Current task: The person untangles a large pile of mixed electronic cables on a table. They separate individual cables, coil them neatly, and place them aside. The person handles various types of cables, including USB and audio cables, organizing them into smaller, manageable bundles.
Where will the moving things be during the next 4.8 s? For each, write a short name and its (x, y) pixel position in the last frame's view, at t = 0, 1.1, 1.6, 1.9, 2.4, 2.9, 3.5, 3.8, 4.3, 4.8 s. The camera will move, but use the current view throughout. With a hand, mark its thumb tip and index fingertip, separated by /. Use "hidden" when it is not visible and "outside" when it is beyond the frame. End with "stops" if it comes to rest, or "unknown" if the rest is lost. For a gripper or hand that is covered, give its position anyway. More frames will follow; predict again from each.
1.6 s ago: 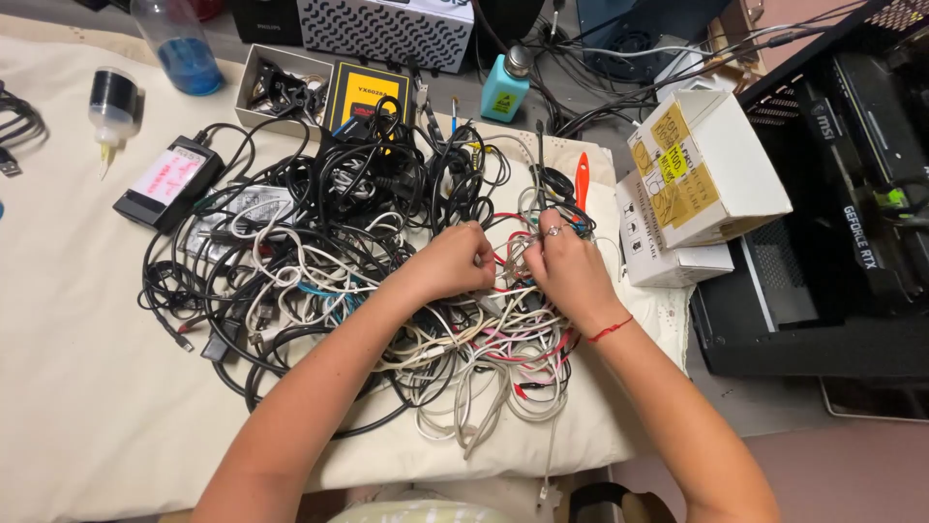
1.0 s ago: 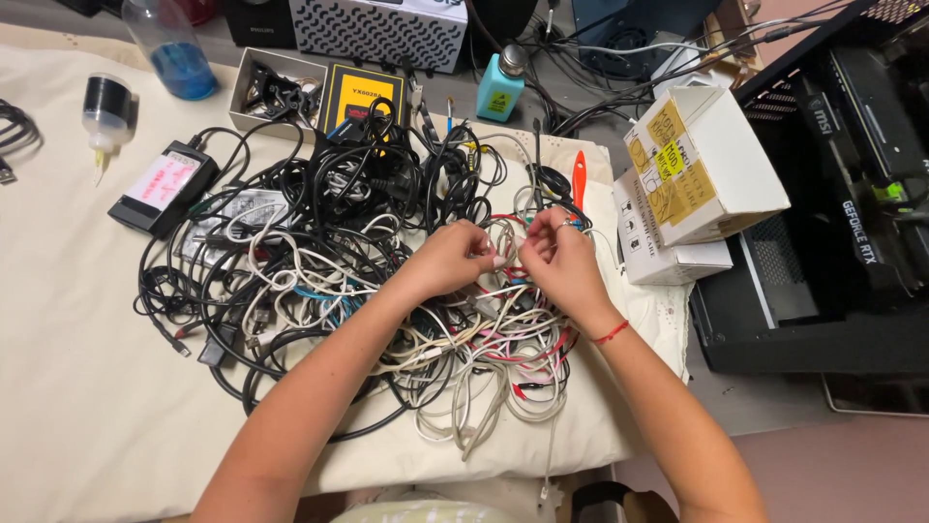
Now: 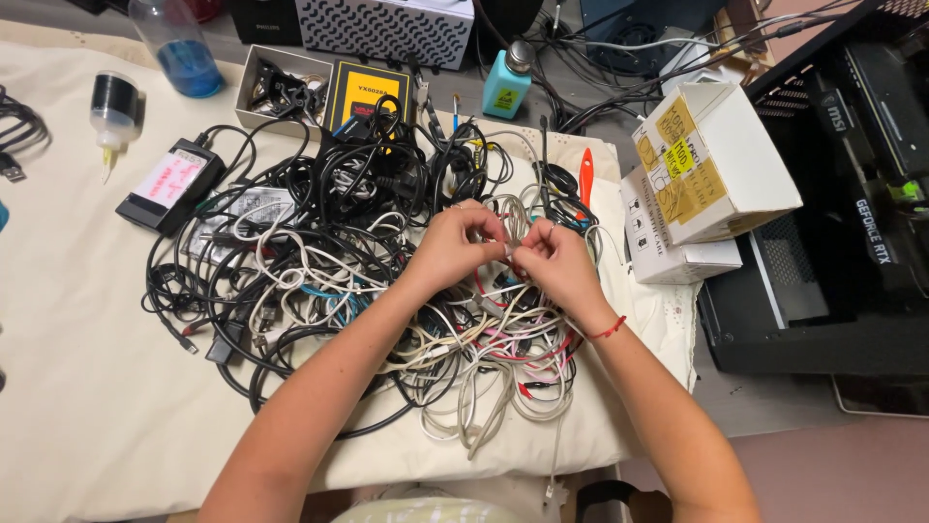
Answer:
silver-grey translucent cable: (507, 230) (504, 230) (509, 238) (505, 225) (503, 227) (500, 225) (535, 205) (532, 214) (522, 241) (517, 248)
left hand: (510, 250)/(502, 241) (500, 253)/(499, 241) (509, 257)/(514, 252) (502, 249)/(509, 242) (503, 243)/(516, 231) (503, 251)/(486, 200) (492, 212)/(476, 174) (508, 232)/(511, 224) (496, 243)/(494, 241) (501, 243)/(511, 235)
right hand: (515, 259)/(517, 254) (519, 243)/(513, 240) (537, 223)/(541, 220) (542, 213)/(549, 209) (520, 252)/(526, 241) (516, 246)/(513, 243) (520, 230)/(542, 209) (512, 234)/(534, 224) (553, 285)/(545, 273) (521, 254)/(522, 241)

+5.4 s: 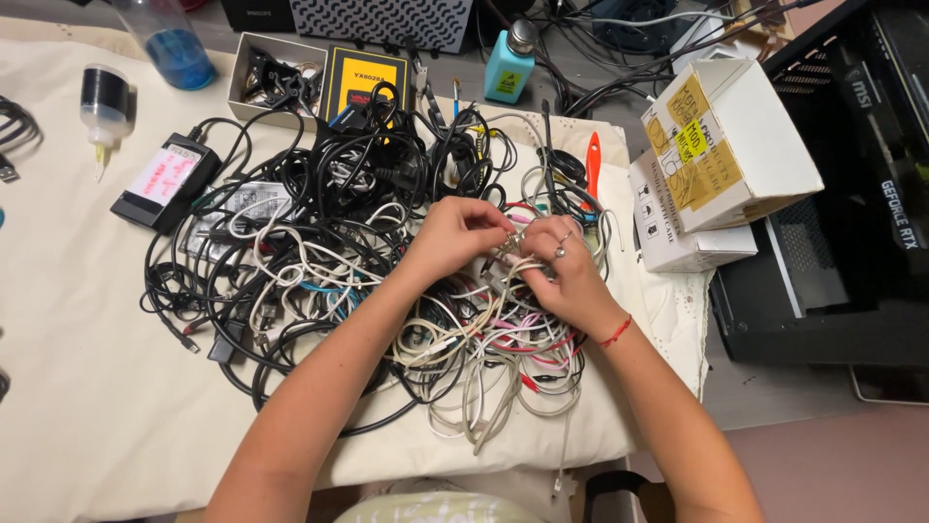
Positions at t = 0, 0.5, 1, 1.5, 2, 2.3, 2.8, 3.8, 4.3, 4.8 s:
silver-grey translucent cable: (508, 244) (507, 248) (512, 238) (449, 219) (462, 233) (511, 236) (546, 240) (541, 214) (514, 190) (476, 203)
left hand: (505, 237)/(512, 231) (503, 233)/(504, 218) (496, 219)/(487, 220) (452, 153)/(458, 147) (481, 197)/(492, 180) (511, 247)/(539, 208) (482, 226)/(494, 226) (483, 211)/(479, 220) (408, 161)/(407, 194) (368, 116)/(371, 150)
right hand: (518, 258)/(526, 258) (520, 269)/(521, 263) (512, 267)/(533, 273) (539, 285)/(535, 278) (531, 296)/(522, 248) (526, 248)/(527, 241) (623, 240)/(638, 251) (597, 204)/(623, 207) (611, 186)/(633, 181) (584, 211)/(592, 213)

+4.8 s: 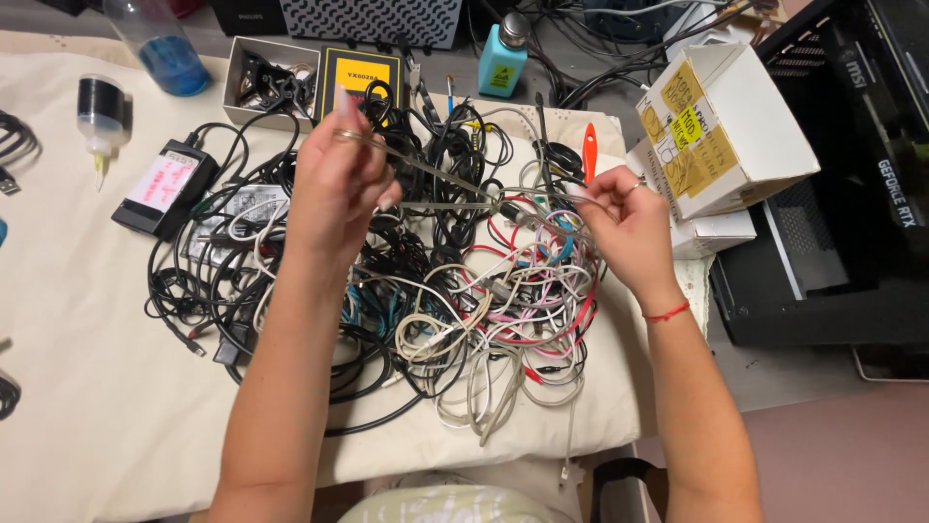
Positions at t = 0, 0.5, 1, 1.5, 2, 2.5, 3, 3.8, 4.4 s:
silver-grey translucent cable: (472, 196) (501, 210) (534, 232) (535, 209) (495, 187) (477, 179) (466, 153) (413, 228) (458, 157)
left hand: (360, 112)/(364, 146) (431, 203)/(456, 175) (496, 260)/(511, 214) (501, 231)/(500, 228) (465, 176)/(464, 181) (471, 175)/(482, 174) (411, 158)/(431, 135) (381, 155)/(411, 143) (382, 153)/(409, 139)
right hand: (581, 201)/(588, 202) (591, 200)/(576, 188) (577, 193)/(564, 205) (601, 180)/(584, 181) (522, 183)/(538, 147) (485, 183)/(503, 143) (661, 125)/(650, 96) (441, 256)/(426, 211) (560, 166)/(534, 181)

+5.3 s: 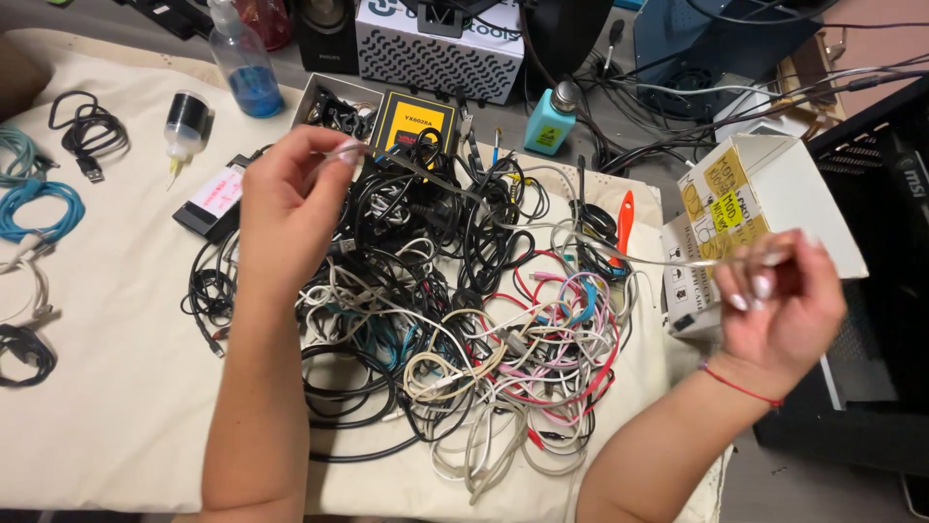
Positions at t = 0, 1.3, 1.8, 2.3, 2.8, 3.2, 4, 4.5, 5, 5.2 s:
silver-grey translucent cable: (544, 230) (567, 320) (594, 240) (563, 246) (536, 268) (551, 251) (476, 227) (504, 183) (505, 260) (507, 233)
left hand: (351, 151)/(360, 155) (545, 335)/(545, 331) (467, 278)/(462, 299) (510, 288)/(545, 269) (546, 290)/(571, 307) (542, 299)/(546, 259) (468, 201)/(486, 204) (439, 221)/(453, 217) (490, 301)/(511, 310) (506, 276)/(530, 262)
right hand: (801, 235)/(779, 264) (594, 315)/(597, 311) (779, 204)/(750, 224) (673, 222)/(703, 177) (554, 277)/(535, 253) (591, 238)/(580, 227) (480, 285)/(474, 290) (564, 237)/(560, 227) (505, 282)/(478, 279) (518, 289)/(485, 284)

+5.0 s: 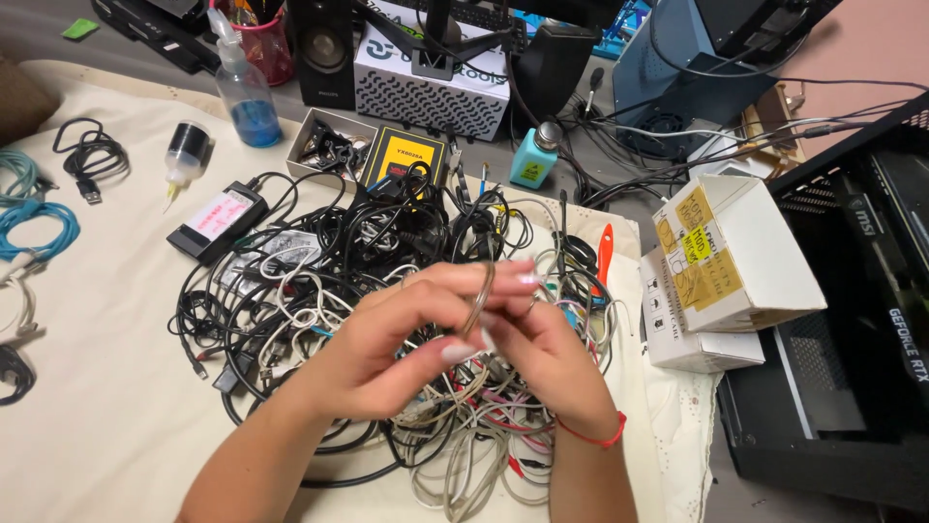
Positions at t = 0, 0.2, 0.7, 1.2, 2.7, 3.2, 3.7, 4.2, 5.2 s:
silver-grey translucent cable: (480, 298) (484, 272) (512, 298) (559, 314) (510, 365) (438, 304) (333, 341) (239, 190) (468, 264)
left hand: (462, 337)/(481, 345) (480, 313)/(503, 301) (473, 327)/(514, 310) (494, 324)/(484, 316) (486, 375)/(474, 406) (367, 291)/(375, 321) (29, 306)/(33, 250) unknown
right hand: (482, 318)/(458, 314) (494, 324)/(464, 319) (546, 354)/(566, 391) (850, 363)/(802, 418) (534, 350)/(531, 371) (500, 392)/(502, 433) (567, 483)/(587, 506) (816, 393)/(790, 425) (481, 295)/(468, 295)

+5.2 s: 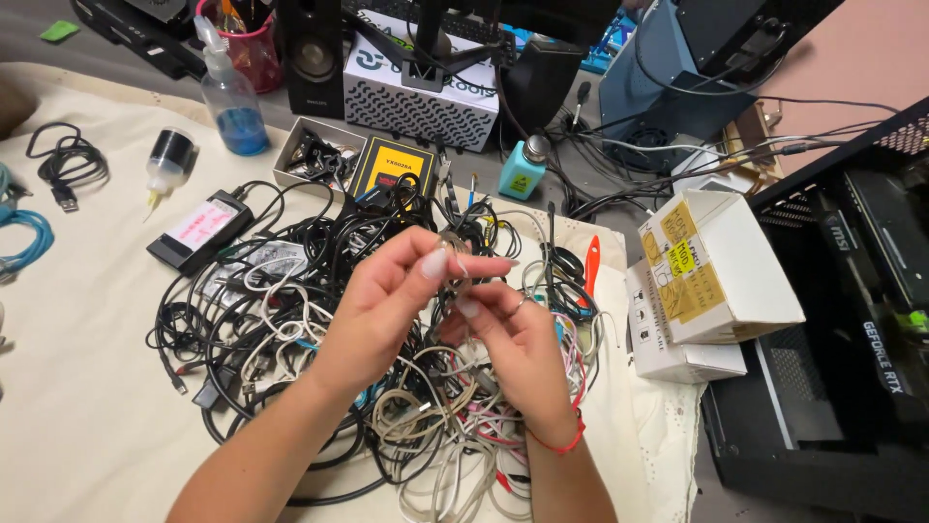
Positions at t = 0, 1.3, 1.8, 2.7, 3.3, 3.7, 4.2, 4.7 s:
silver-grey translucent cable: (456, 269) (462, 279) (477, 260) (472, 274) (490, 293) (498, 359) (462, 258) (473, 300)
left hand: (442, 259)/(446, 278) (444, 304)/(459, 325) (472, 286)/(492, 262) (445, 296)/(455, 314) (492, 316)/(488, 314) (488, 383)/(482, 387) (459, 281)/(471, 288) (475, 334)/(472, 313)
right hand: (468, 300)/(456, 300) (528, 281)/(518, 281) (466, 338)/(475, 342) (495, 300)/(480, 294) (497, 366)/(495, 360) (542, 345)/(560, 336) (458, 322)/(461, 338) (589, 330)/(573, 335)

